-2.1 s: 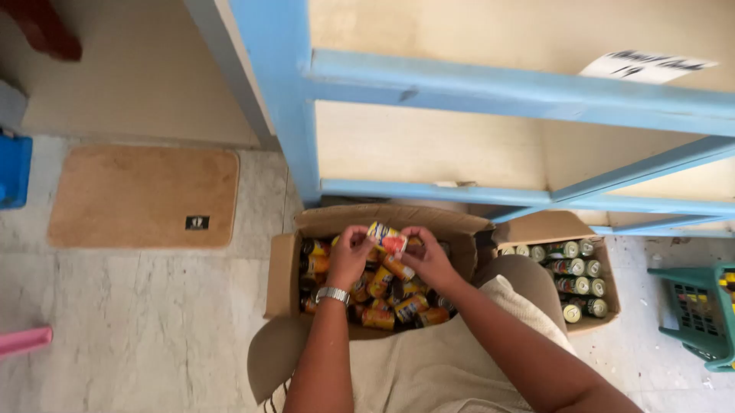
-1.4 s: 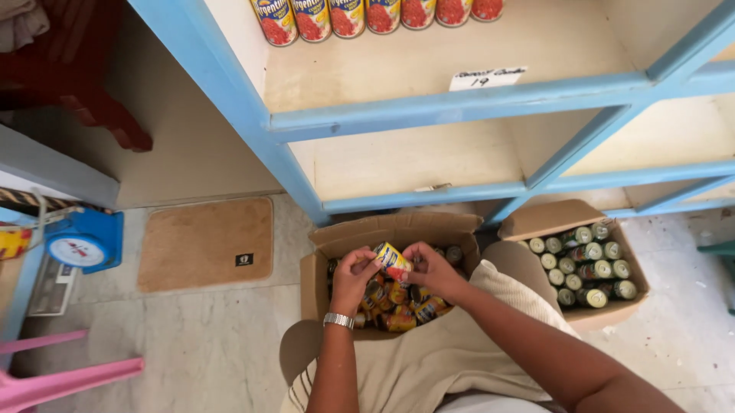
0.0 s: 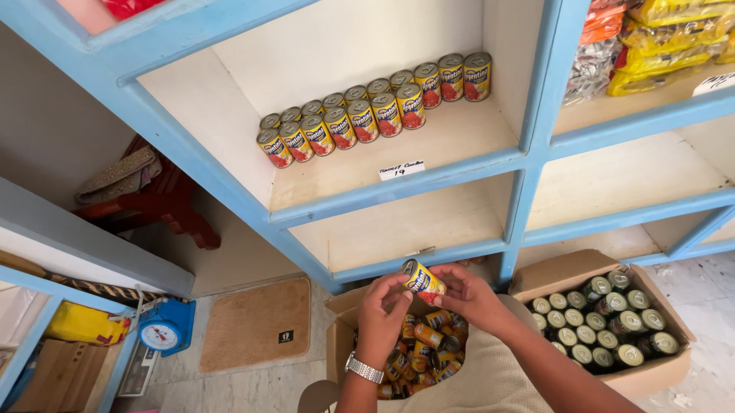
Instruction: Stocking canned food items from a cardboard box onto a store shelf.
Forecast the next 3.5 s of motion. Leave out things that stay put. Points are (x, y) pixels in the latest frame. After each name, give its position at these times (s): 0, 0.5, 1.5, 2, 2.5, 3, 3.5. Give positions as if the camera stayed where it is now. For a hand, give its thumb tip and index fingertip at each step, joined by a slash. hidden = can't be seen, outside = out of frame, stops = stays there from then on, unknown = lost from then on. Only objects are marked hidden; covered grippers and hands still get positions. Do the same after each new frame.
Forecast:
yellow and red Argentina can: (424, 282) (436, 200) (435, 131) (439, 125) (441, 113) stops
left hand: (408, 293)/(407, 278) (408, 219)/(420, 192) (419, 136)/(439, 122) (425, 122)/(443, 117) (421, 120)/(446, 104) stops
right hand: (435, 300)/(428, 272) (448, 222)/(448, 188) (444, 150)/(455, 135) (449, 144)/(452, 138) (449, 156)/(451, 128) (448, 159)/(448, 130) (459, 141)/(451, 122)

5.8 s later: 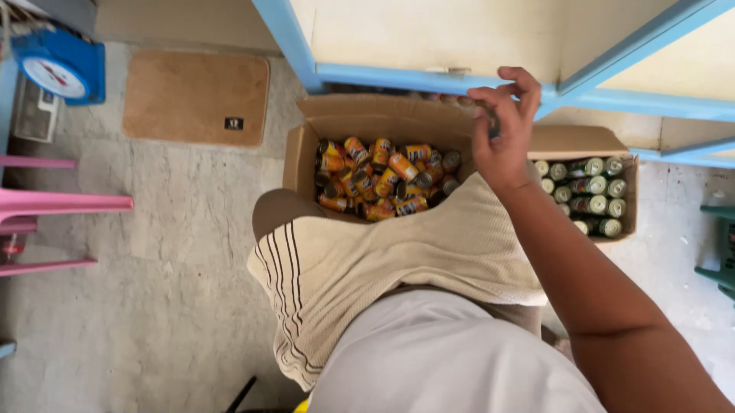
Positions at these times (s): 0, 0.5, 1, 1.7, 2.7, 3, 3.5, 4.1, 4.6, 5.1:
yellow and red Argentina can: hidden hidden hidden hidden hidden hidden hidden (368, 164) (379, 155) (423, 139)
right hand: (484, 110)/(474, 94) (448, 133)/(438, 121) (432, 140)/(424, 129) (387, 173)/(384, 164) (379, 178)/(375, 170) (379, 182)/(376, 175) (385, 186)/(380, 174) (385, 169)/(385, 147) (394, 158)/(388, 148) (435, 153)/(433, 136)

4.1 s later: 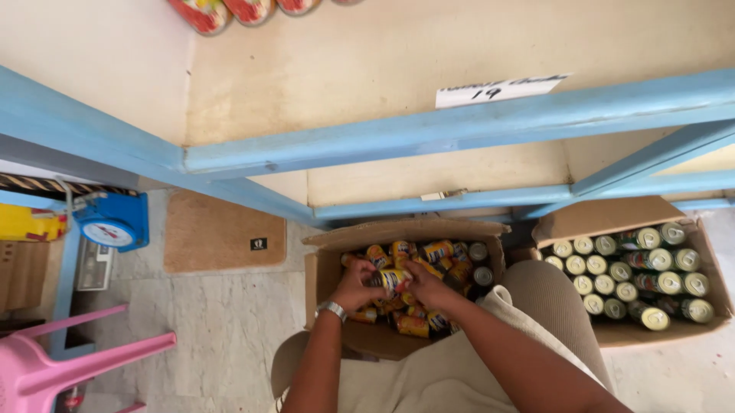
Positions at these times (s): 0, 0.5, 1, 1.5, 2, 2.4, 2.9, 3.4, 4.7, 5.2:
yellow and red Argentina can: (389, 280) (394, 278) (426, 272) (547, 238) (731, 12) outside outside outside outside hidden
left hand: (386, 294)/(372, 267) (392, 290)/(380, 277) (416, 282)/(410, 271) (519, 292)/(555, 263) (628, 112)/outside (600, 38)/outside outside outside (585, 182)/(698, 166) (365, 307)/(377, 284)
right hand: (407, 285)/(403, 261) (410, 279)/(404, 267) (442, 284)/(438, 265) (547, 272)/(562, 220) (687, 84)/outside (651, 38)/outside outside outside (682, 6)/outside unknown

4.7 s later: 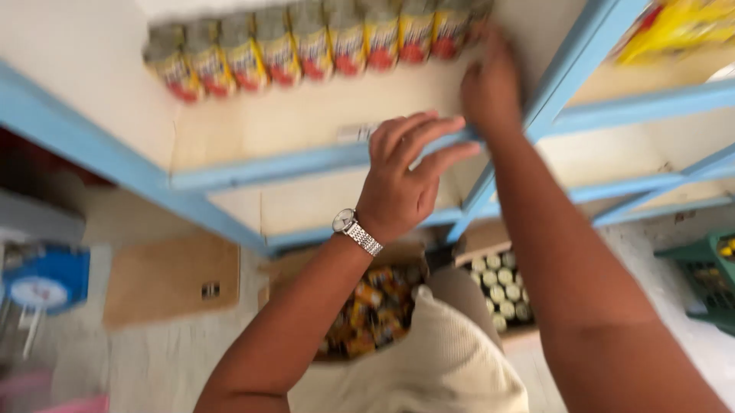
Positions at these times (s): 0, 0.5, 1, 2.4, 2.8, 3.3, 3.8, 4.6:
left hand: (426, 160)/(468, 138) (305, 306)/(313, 282) (252, 407)/(240, 392) (319, 390)/(320, 371) (328, 346)/(333, 333) (338, 315)/(341, 307) (341, 305)/(340, 297) (343, 302)/(341, 289)

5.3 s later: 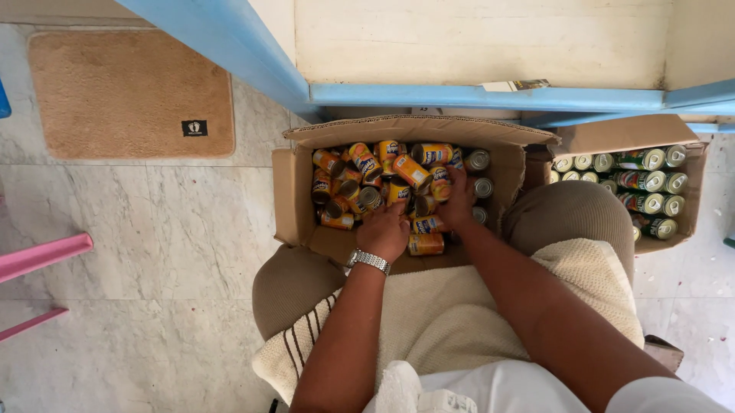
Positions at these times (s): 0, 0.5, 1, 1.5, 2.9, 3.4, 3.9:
yellow and orange Argentina can: (397, 194) (397, 194) (397, 193) (398, 186) (591, 207) hidden hidden
left hand: (405, 222)/(403, 204) (407, 222)/(403, 203) (394, 204)/(370, 177) (387, 183)/(379, 172) (629, 317)/(668, 259) unknown
right hand: (437, 200)/(449, 170) (436, 205)/(450, 176) (406, 222)/(402, 185) (408, 209)/(404, 175) (600, 287)/(660, 235) unknown

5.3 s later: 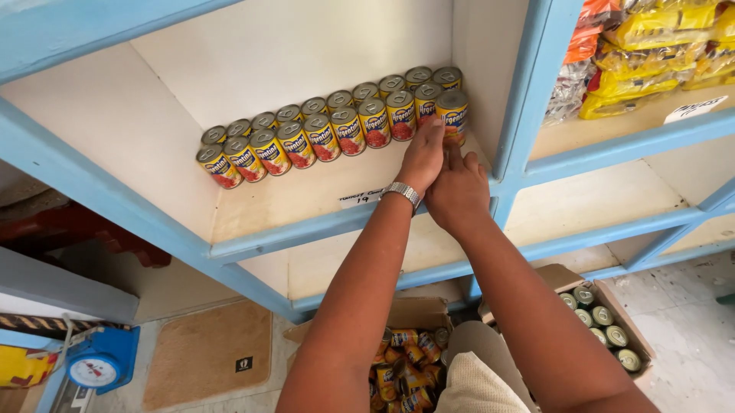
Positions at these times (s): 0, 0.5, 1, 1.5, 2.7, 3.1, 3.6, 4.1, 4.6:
left hand: (439, 121)/(444, 115) (430, 115)/(444, 119) (438, 117)/(446, 125) (437, 118)/(450, 124) (437, 124)/(447, 127) (438, 126)/(447, 128) (444, 130)/(449, 122) (437, 124)/(447, 129) (406, 296)/(408, 280)
right hand: (426, 182)/(442, 146) (423, 181)/(442, 141) (421, 182)/(447, 139) (420, 183)/(446, 139) (421, 183)/(443, 143) (419, 185)/(446, 140) (420, 185)/(451, 139) (423, 185)/(442, 150) (434, 207)/(440, 187)

